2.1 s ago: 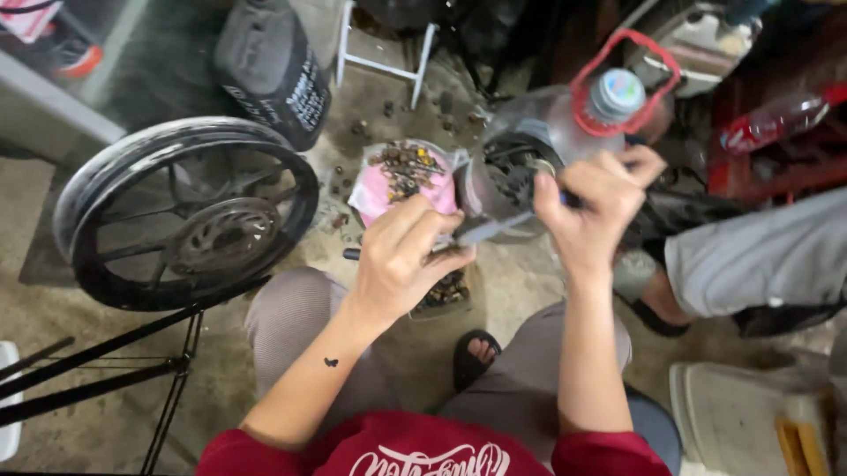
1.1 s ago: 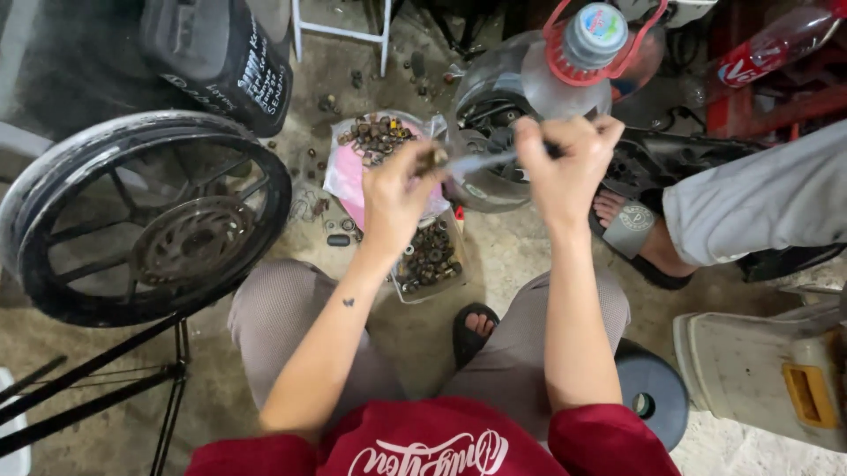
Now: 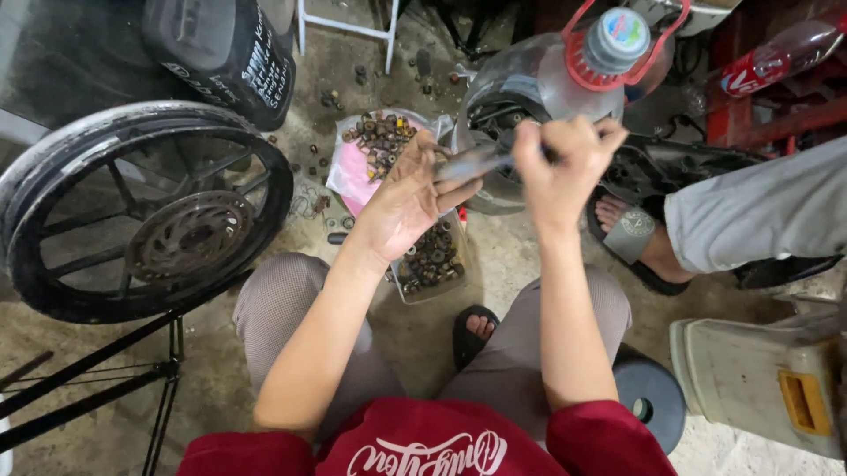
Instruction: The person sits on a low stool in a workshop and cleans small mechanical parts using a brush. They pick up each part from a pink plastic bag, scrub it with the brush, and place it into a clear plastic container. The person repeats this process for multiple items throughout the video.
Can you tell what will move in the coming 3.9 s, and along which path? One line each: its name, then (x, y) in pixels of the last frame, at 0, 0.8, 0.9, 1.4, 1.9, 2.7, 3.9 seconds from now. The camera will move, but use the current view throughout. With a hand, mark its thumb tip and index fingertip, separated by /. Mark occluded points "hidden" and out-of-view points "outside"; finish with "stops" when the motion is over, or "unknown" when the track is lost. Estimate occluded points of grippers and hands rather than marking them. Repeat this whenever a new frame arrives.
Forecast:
blue and white toothbrush: (487, 159) (544, 130) (542, 133) (556, 135) (551, 137) (551, 127) (529, 128)
small cylindrical metal bushing: hidden hidden hidden hidden (368, 136) (378, 111) (442, 147)
left hand: (428, 153)/(437, 147) (416, 199)/(419, 204) (403, 176)/(403, 163) (399, 169)/(399, 161) (363, 128)/(365, 117) (391, 108)/(383, 98) (432, 124)/(448, 140)
right hand: (522, 120)/(531, 146) (588, 106)/(586, 133) (590, 110)/(587, 146) (607, 114)/(596, 142) (603, 113)/(596, 156) (598, 109)/(593, 139) (577, 105)/(580, 132)

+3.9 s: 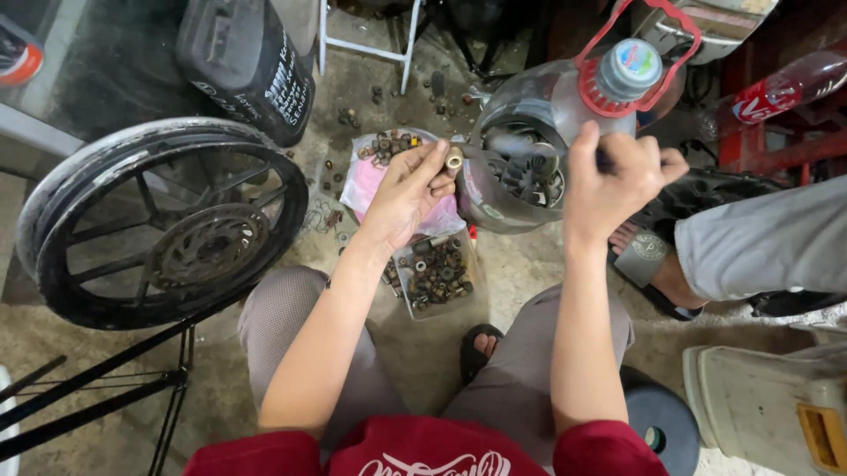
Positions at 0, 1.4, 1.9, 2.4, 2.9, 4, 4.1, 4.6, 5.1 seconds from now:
blue and white toothbrush: (536, 147) (535, 146) (551, 130) (491, 173) (542, 149) (548, 138) (540, 137) (548, 141) (550, 143)
small brown cylindrical roller: hidden hidden hidden (457, 159) (470, 173) hidden hidden hidden hidden
left hand: (443, 141)/(458, 157) (472, 168)/(463, 154) (467, 234)/(458, 200) (465, 167)/(466, 142) (477, 178)/(475, 161) (456, 235)/(451, 234) (451, 242)/(451, 240) (381, 185)/(383, 167) (389, 188)/(392, 182)
right hand: (583, 125)/(586, 150) (571, 122)/(574, 158) (601, 119)/(596, 133) (526, 141)/(535, 167) (587, 126)/(598, 146) (590, 124)/(583, 149) (582, 124)/(575, 145) (599, 128)/(585, 167) (599, 126)/(589, 170)

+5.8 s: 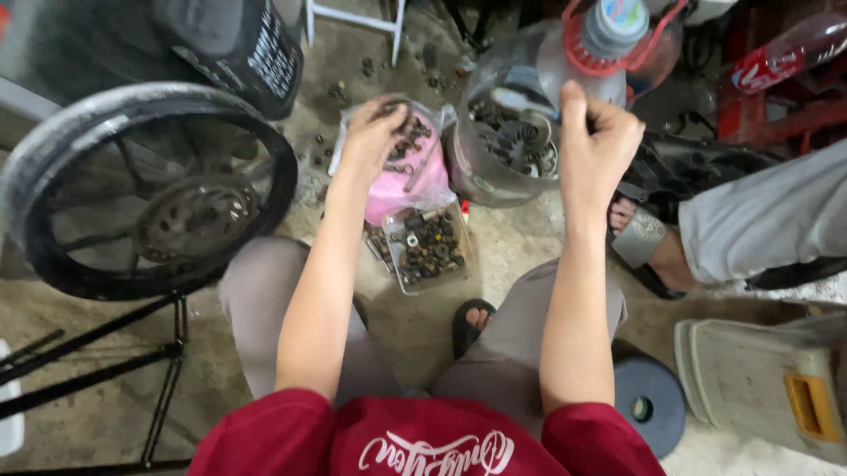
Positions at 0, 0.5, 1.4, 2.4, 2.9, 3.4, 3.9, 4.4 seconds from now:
blue and white toothbrush: (535, 107) (514, 104) (532, 108) (548, 113) (534, 121) (506, 134) (518, 131) (542, 109)
small dark metal roller: (389, 111) (431, 144) (383, 116) hidden hidden hidden hidden hidden
small round metal bushing: hidden hidden hidden hidden (436, 91) (458, 130) (449, 126) (436, 109)
left hand: (401, 111)/(399, 98) (453, 163)/(438, 135) (396, 137)/(397, 104) (383, 135)/(377, 125) (425, 83)/(429, 82) (446, 121)/(457, 119) (430, 114)/(441, 119) (450, 125)/(437, 103)
right hand: (574, 89)/(585, 142) (547, 79)/(544, 136) (567, 86)/(577, 135) (582, 93)/(569, 145) (568, 99)/(555, 150) (553, 96)/(555, 138) (587, 91)/(584, 136) (580, 86)/(563, 138)

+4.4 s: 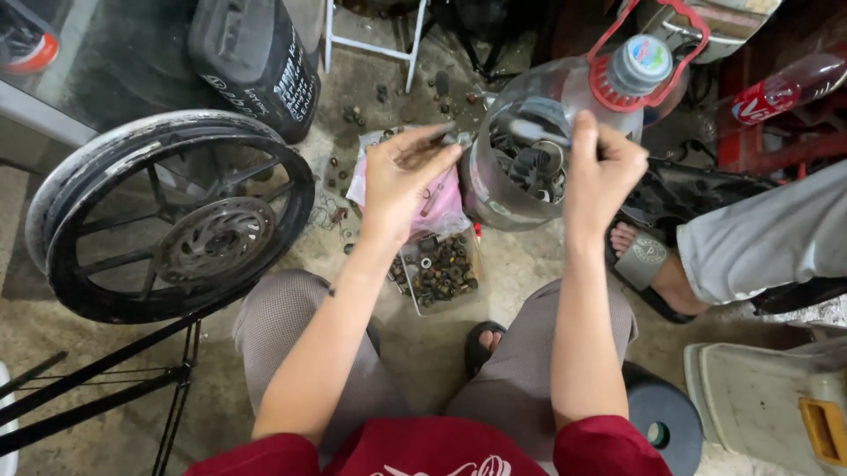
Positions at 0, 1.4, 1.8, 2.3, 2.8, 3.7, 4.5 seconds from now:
blue and white toothbrush: (549, 136) (568, 132) (576, 129) (568, 133) (563, 133) (503, 110) (483, 127)
bunch of small metal rollers: hidden hidden (389, 142) (385, 141) (381, 139) (418, 128) (427, 131)
left hand: (461, 153)/(448, 131) (395, 177)/(400, 158) (384, 139)/(388, 135) (375, 173)/(380, 151) (395, 143)/(391, 141) (440, 130)/(438, 108) (436, 136)/(431, 116)
right hand: (586, 115)/(570, 165) (617, 114)/(602, 156) (627, 111)/(610, 156) (615, 117)/(595, 146) (606, 114)/(582, 156) (522, 106)/(530, 120) (509, 113)/(512, 131)

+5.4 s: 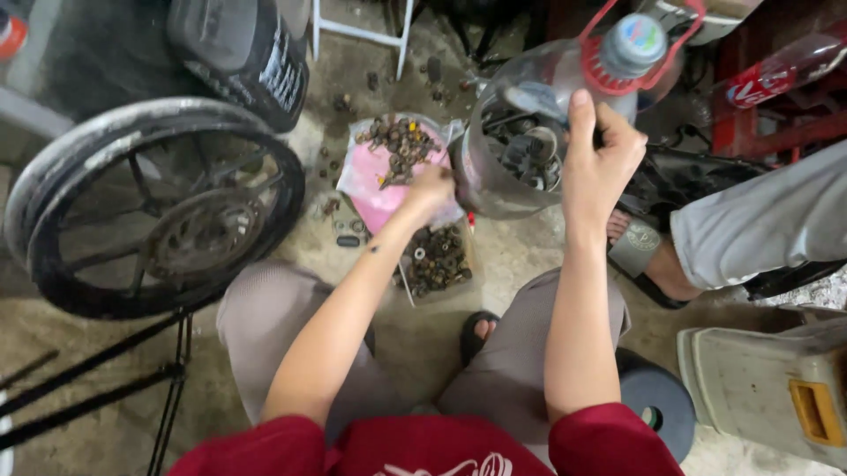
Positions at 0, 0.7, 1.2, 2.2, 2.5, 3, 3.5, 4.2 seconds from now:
blue and white toothbrush: (545, 108) (536, 144) (540, 136) (547, 122) (545, 120) (549, 115) (531, 114) (538, 123)
bunch of small metal rollers: (445, 173) (433, 151) (425, 146) hidden hidden hidden hidden hidden
small tan cylindrical roller: hidden hidden hidden hidden hidden (387, 116) (447, 131) (444, 130)
left hand: (454, 184)/(458, 181) (442, 154)/(431, 150) (444, 151)/(423, 137) (388, 153)/(382, 131) (387, 172)/(387, 144) (397, 115)/(391, 101) (445, 143)/(394, 111) (458, 138)/(441, 113)
right hand: (582, 96)/(578, 145) (568, 113)/(567, 135) (559, 102)/(572, 111) (588, 108)/(581, 153) (588, 106)/(579, 152) (595, 105)/(582, 152) (537, 116)/(565, 124) (545, 123)/(564, 129)

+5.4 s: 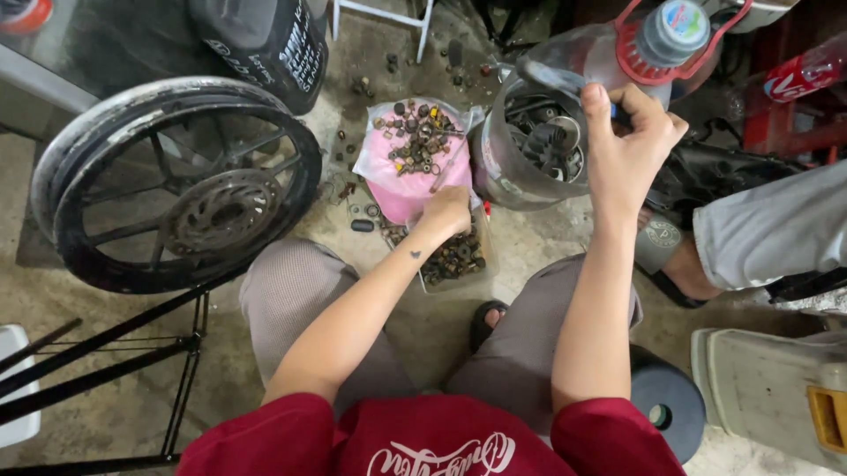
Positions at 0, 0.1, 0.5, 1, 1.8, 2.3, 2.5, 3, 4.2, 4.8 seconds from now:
blue and white toothbrush: (562, 82) (559, 82) (554, 92) (549, 94) (551, 87) (507, 125) (560, 96) (523, 111) (580, 84) (573, 88)
wide round metal bushing: hidden hidden hidden (411, 75) (474, 103) (475, 104) (472, 102) (469, 106) (451, 156) hidden
left hand: (463, 229)/(459, 213) (455, 197)/(460, 196) (385, 115)/(386, 106) (419, 70)/(413, 66) (456, 86)/(473, 93) (453, 89)/(471, 97) (451, 82)/(470, 92) (450, 91)/(470, 99) (451, 180)/(455, 104) (409, 160)/(402, 133)
right hand: (584, 90)/(595, 110) (579, 90)/(591, 109) (570, 94)/(571, 123) (569, 93)/(571, 126) (550, 96)/(576, 106) (505, 124)/(541, 120) (561, 97)/(592, 112) (521, 113)/(561, 116) (591, 94)/(603, 119) (593, 92)/(599, 132)

